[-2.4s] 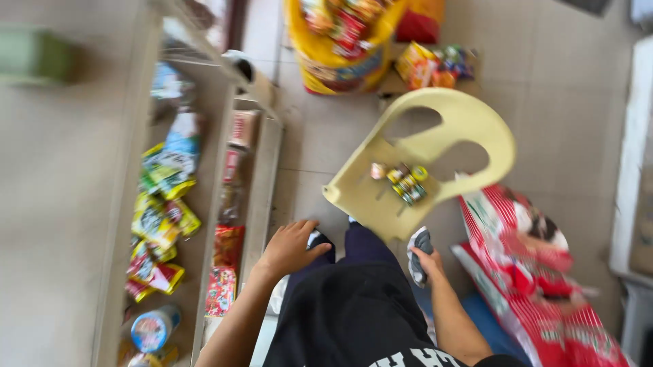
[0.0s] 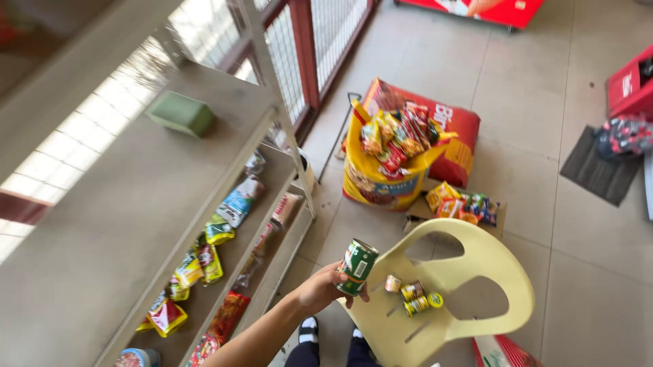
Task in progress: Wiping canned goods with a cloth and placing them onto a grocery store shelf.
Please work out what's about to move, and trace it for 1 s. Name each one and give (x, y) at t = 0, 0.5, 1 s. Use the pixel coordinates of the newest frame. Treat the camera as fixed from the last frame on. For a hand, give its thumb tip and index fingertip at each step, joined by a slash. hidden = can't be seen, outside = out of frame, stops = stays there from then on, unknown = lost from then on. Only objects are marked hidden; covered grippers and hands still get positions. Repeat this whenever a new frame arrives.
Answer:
green labeled can: (357, 267) (281, 283) (294, 280)
grey and white cloth: hidden (396, 325) (327, 291)
left hand: (342, 279)/(361, 272) (297, 282)/(310, 265) (299, 262)/(319, 268)

